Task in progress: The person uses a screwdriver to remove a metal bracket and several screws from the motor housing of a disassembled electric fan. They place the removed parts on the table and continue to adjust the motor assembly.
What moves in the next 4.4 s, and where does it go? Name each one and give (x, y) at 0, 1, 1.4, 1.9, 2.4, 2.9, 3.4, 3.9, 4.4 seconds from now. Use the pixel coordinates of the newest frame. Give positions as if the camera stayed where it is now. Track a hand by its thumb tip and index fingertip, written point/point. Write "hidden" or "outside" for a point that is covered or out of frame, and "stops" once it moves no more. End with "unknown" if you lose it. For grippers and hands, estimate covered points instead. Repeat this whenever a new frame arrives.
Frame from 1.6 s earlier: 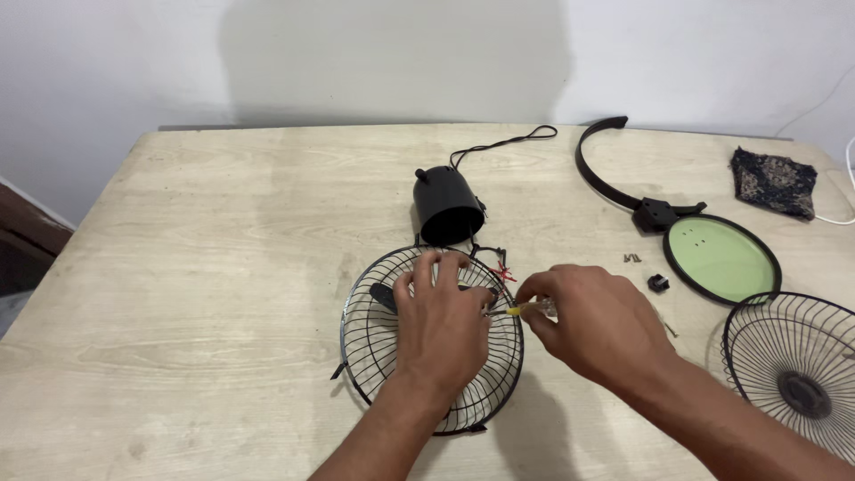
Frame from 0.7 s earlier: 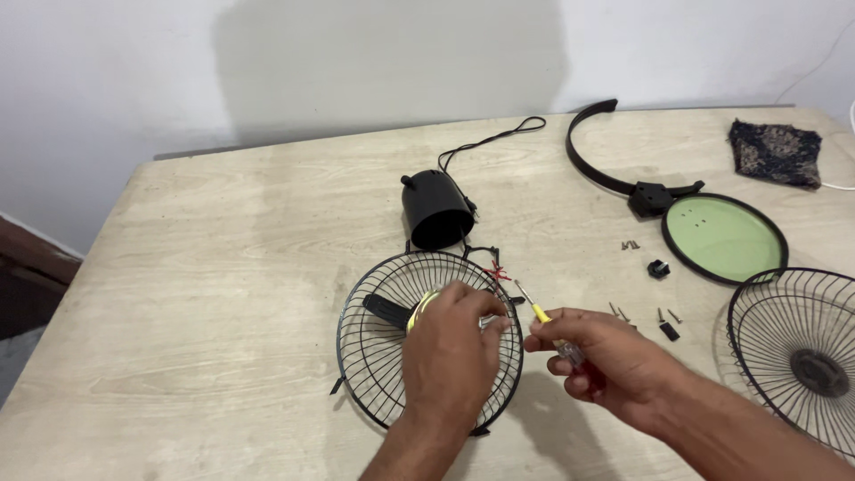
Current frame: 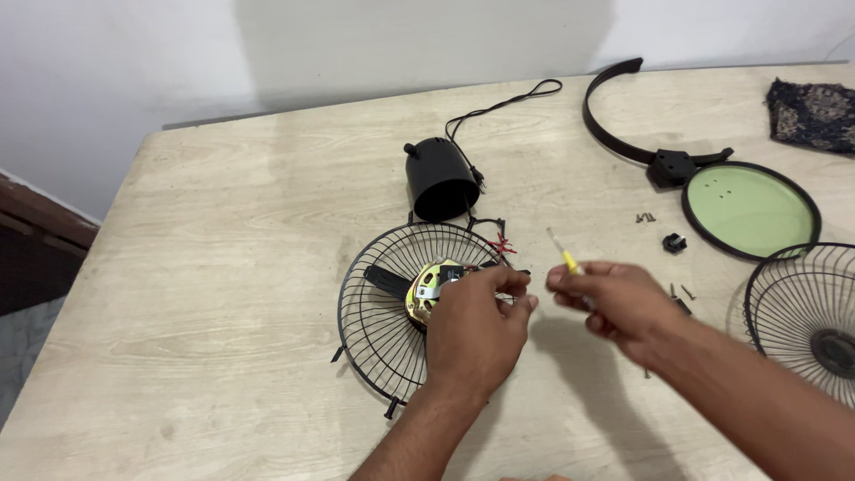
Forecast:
yellow and red screwdriver: (573, 266) (592, 236) (596, 235) (530, 315) (520, 315) (516, 309) (517, 307) (475, 280) (460, 284)
left hand: (533, 300)/(526, 287) (445, 258)/(443, 255) (411, 285)/(412, 279) (403, 305)/(400, 292) (405, 314)/(413, 304) (406, 314)/(404, 301) (414, 315)/(416, 300) (410, 294)/(418, 293) (407, 320)/(413, 304)
right hand: (560, 282)/(554, 283) (577, 250)/(592, 248) (581, 247)/(588, 254) (521, 300)/(500, 304) (509, 306)/(493, 301) (508, 303)/(492, 295) (508, 305)/(493, 299) (463, 290)/(473, 276) (453, 293)/(460, 270)

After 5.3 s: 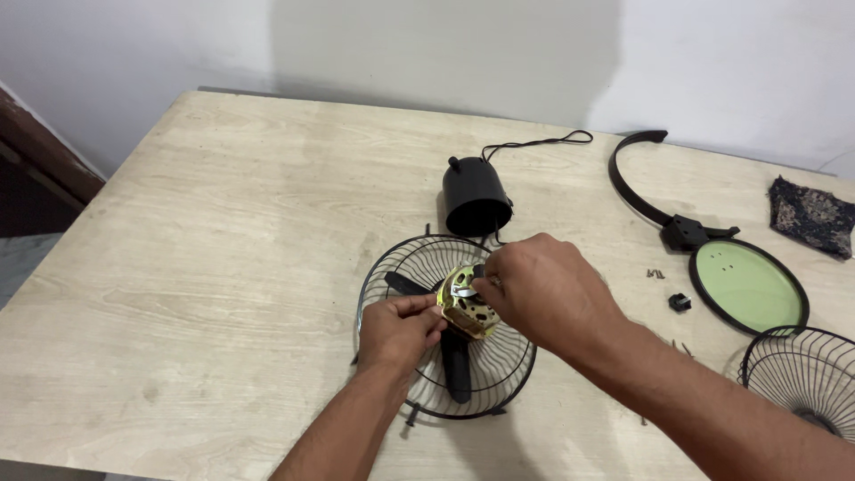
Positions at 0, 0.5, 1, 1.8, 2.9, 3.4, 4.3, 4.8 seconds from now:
left hand: (439, 309)/(443, 300) (448, 331)/(444, 297) (438, 326)/(445, 291) (478, 334)/(465, 277) (450, 312)/(447, 301) stops
right hand: (481, 290)/(496, 294) (478, 300)/(494, 303) (473, 308)/(496, 319) (478, 307)/(490, 305) (466, 301)/(471, 274) (464, 309)/(486, 304) (472, 305)/(474, 289) (469, 298)/(487, 288)

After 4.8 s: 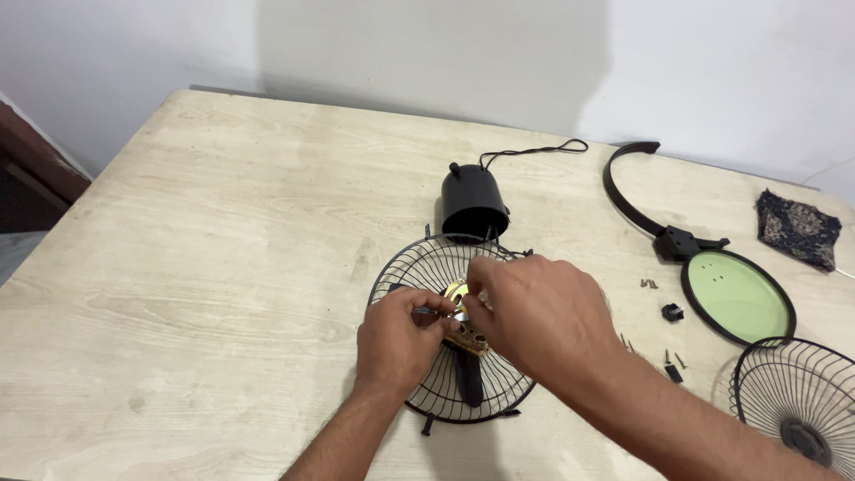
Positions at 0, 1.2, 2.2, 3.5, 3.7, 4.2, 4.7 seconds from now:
yellow and red screwdriver: (473, 302) (478, 292) (476, 288) (467, 283) (465, 288) (466, 282) (494, 292)
left hand: (455, 324)/(450, 316) (453, 322)/(446, 315) (452, 320)/(452, 317) (451, 315)/(447, 311) (447, 310)/(448, 308) (454, 318)/(443, 316) (414, 312)/(355, 303)
right hand: (472, 308)/(490, 298) (458, 301)/(470, 263) (461, 301)/(475, 274) (461, 301)/(454, 251) (446, 315)/(457, 265) (465, 297)/(451, 259) (489, 307)/(486, 289)

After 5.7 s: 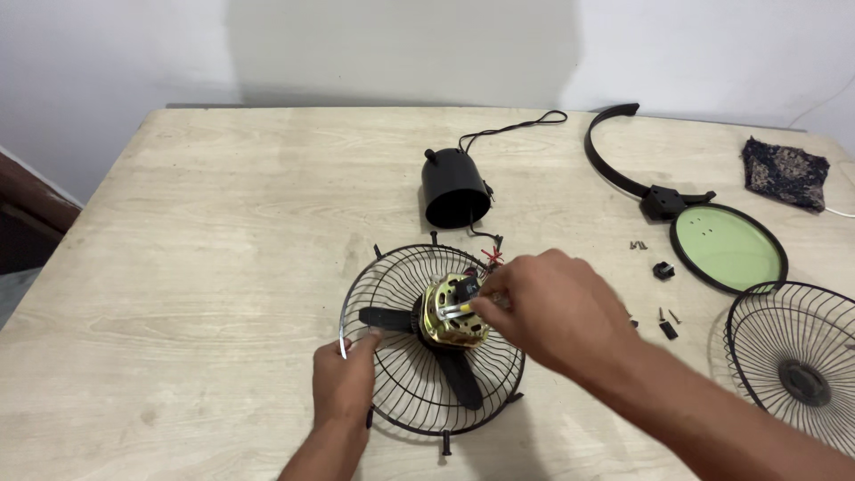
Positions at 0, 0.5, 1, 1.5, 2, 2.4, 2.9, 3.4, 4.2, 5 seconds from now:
yellow and red screwdriver: (472, 307) (476, 307) (464, 306) (475, 300) (468, 305) (472, 299) (472, 293) (467, 304) (469, 305) (488, 293)
left hand: (376, 337)/(366, 355) (434, 316)/(433, 305) (441, 318)/(441, 312) (441, 317)/(443, 314) (444, 320)/(445, 313) (444, 318)/(446, 310) (443, 319)/(443, 313) (445, 318)/(441, 310) (447, 323)/(442, 312) (449, 320)/(441, 319)
right hand: (475, 311)/(486, 302) (488, 322)/(484, 299) (473, 301)/(500, 316) (463, 315)/(465, 287) (473, 310)/(482, 300) (464, 317)/(459, 287) (471, 304)/(474, 291) (462, 300)/(485, 298) (464, 304)/(478, 291) (454, 313)/(482, 297)

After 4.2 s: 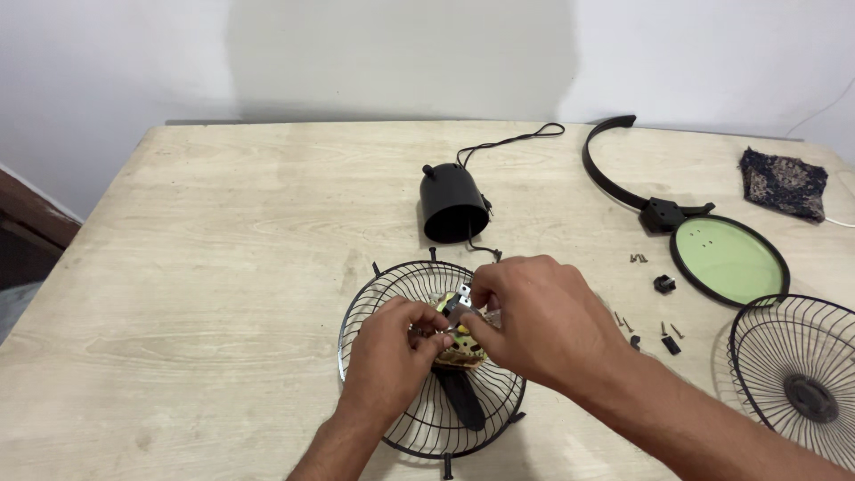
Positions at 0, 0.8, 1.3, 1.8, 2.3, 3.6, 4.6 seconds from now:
yellow and red screwdriver: (470, 323) (489, 311) (483, 313) (485, 315) (483, 323) (489, 326) (492, 330)
right hand: (466, 324)/(479, 309) (455, 333)/(484, 314) (475, 337)/(471, 314) (484, 332)/(481, 313) (483, 332)/(481, 311) (493, 347)/(488, 323) (508, 352)/(495, 328)

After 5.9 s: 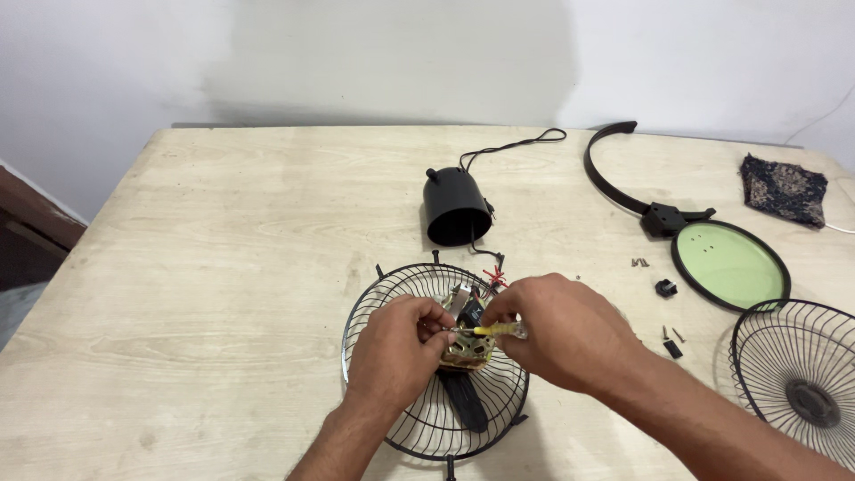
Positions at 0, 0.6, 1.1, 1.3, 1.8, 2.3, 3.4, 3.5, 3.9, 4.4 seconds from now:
yellow and red screwdriver: (492, 330) (499, 294) (614, 291) (615, 287) (591, 277) (588, 277) (525, 275) (539, 273) (595, 281) (570, 274)
silver metal bracket: (460, 298) (460, 298) (460, 298) (460, 298) (460, 298) (460, 298) (544, 269) (559, 270) hidden hidden
left hand: (453, 340)/(446, 332) (479, 326)/(476, 308) (488, 319)/(487, 307) (480, 317)/(475, 307) (457, 313)/(455, 307) (453, 297)/(453, 293) (448, 307)/(449, 304) stops
right hand: (503, 345)/(488, 323) (481, 310)/(488, 327) (595, 314)/(598, 308) (605, 314)/(605, 307) (583, 297)/(579, 288) (578, 296)/(576, 290) (522, 288)/(523, 285) (540, 286)/(537, 284) (590, 294)/(599, 297) (570, 286)/(566, 287)

